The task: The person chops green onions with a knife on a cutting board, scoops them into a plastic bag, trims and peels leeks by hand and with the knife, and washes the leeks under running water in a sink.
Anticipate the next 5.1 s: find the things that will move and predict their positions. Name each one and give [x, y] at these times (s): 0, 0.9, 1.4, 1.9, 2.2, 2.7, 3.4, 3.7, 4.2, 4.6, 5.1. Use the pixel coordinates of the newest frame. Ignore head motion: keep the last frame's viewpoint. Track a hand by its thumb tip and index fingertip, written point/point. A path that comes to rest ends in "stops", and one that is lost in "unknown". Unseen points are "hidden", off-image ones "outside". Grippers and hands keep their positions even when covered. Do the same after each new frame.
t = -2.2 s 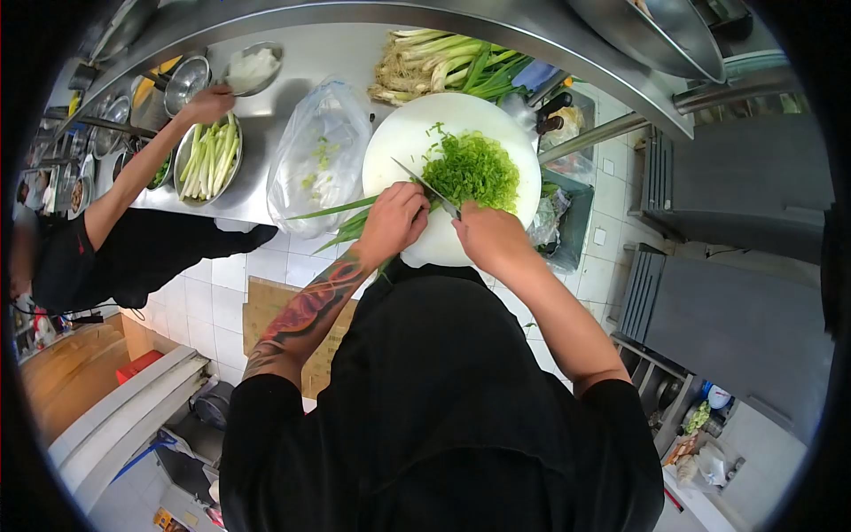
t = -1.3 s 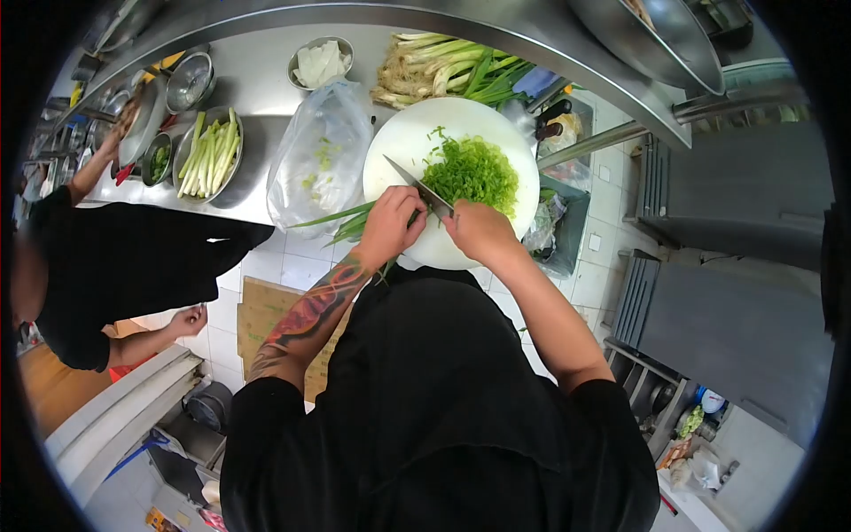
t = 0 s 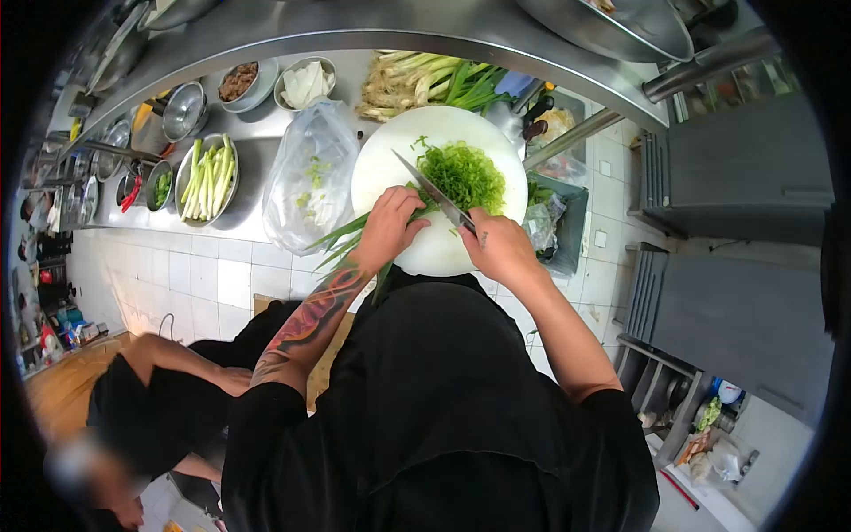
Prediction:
steel kitchen knife: [439, 197] [418, 190] [420, 196] [421, 199] [423, 197] [428, 201] [414, 203] [410, 202] [417, 204] [420, 208] [421, 215]
left hand: [420, 215]/[421, 203] [415, 216]/[416, 208] [415, 215]/[414, 209] [413, 215]/[413, 209] [414, 217]/[413, 212] [410, 221]/[411, 213] [408, 224]/[411, 215] stops
right hand: [466, 226]/[478, 225] [441, 215]/[454, 215] [445, 222]/[457, 222] [444, 223]/[459, 223] [448, 220]/[464, 219] [452, 226]/[467, 225] [436, 222]/[449, 221] [431, 220]/[444, 219] [440, 223]/[455, 223] [442, 229]/[455, 224] [447, 235]/[460, 230]

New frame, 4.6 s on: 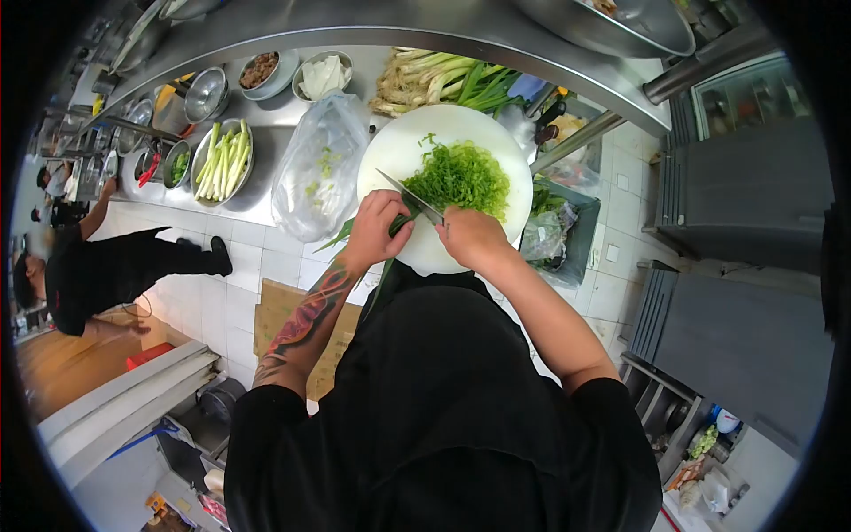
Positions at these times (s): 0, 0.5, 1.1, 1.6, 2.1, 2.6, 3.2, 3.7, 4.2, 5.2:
steel kitchen knife: [420, 203] [418, 210] [406, 203] [403, 203] [408, 200] [407, 210] [400, 203] [399, 204] [423, 196] [406, 203]
right hand: [440, 225]/[454, 222] [443, 231]/[456, 227] [424, 222]/[442, 221] [423, 220]/[440, 220] [426, 216]/[443, 215] [430, 233]/[445, 229] [424, 223]/[438, 222] [421, 227]/[437, 226] [446, 224]/[461, 221] [428, 224]/[442, 223]

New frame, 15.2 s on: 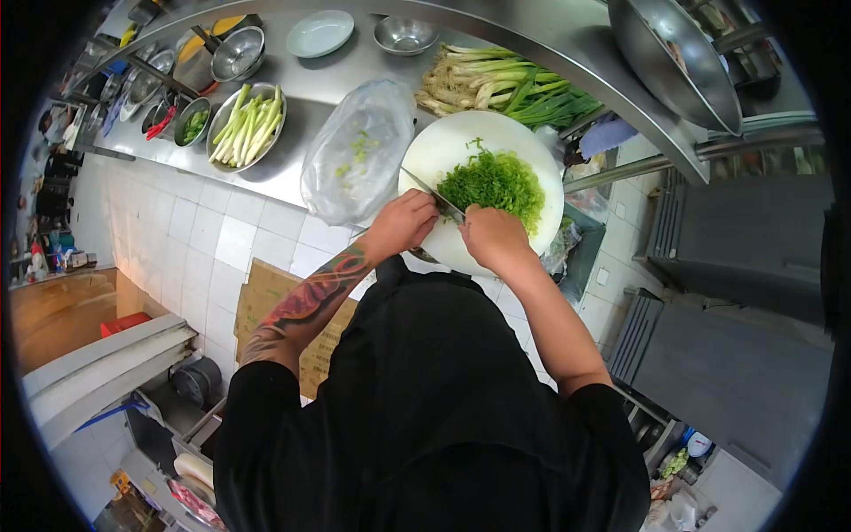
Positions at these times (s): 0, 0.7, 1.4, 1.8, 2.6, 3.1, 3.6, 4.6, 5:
bunch of green onion leaves: [414, 218] [421, 208] [420, 207] [420, 208] [417, 209] [422, 205] [424, 201] [418, 204] [432, 196]

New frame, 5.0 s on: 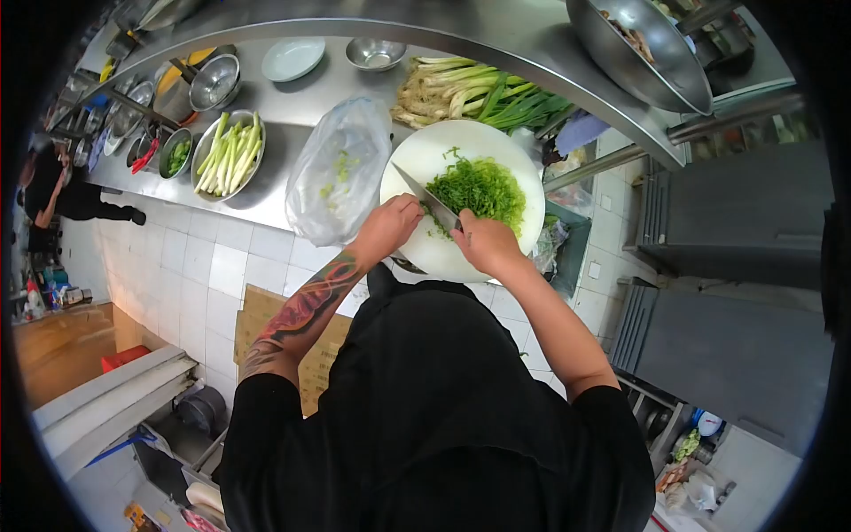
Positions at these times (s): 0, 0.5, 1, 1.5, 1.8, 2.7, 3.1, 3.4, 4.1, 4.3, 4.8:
steel kitchen knife: [435, 205] [424, 207] [421, 208] [422, 203] [426, 207] [419, 205] [418, 207] stops
left hand: [419, 217]/[418, 211] [414, 218]/[414, 215] [411, 220]/[411, 215] [410, 221]/[408, 217] [414, 216]/[413, 212] [408, 222]/[409, 217] [408, 222]/[409, 218] [412, 219]/[413, 214] [404, 226]/[410, 219] stops
right hand: [456, 228]/[469, 226] [455, 227]/[457, 226] [451, 225]/[453, 224] [448, 221]/[456, 222] [459, 225]/[464, 224] [451, 222]/[450, 222] [447, 224]/[451, 225] [454, 229]/[463, 227] [453, 231]/[453, 228] stops

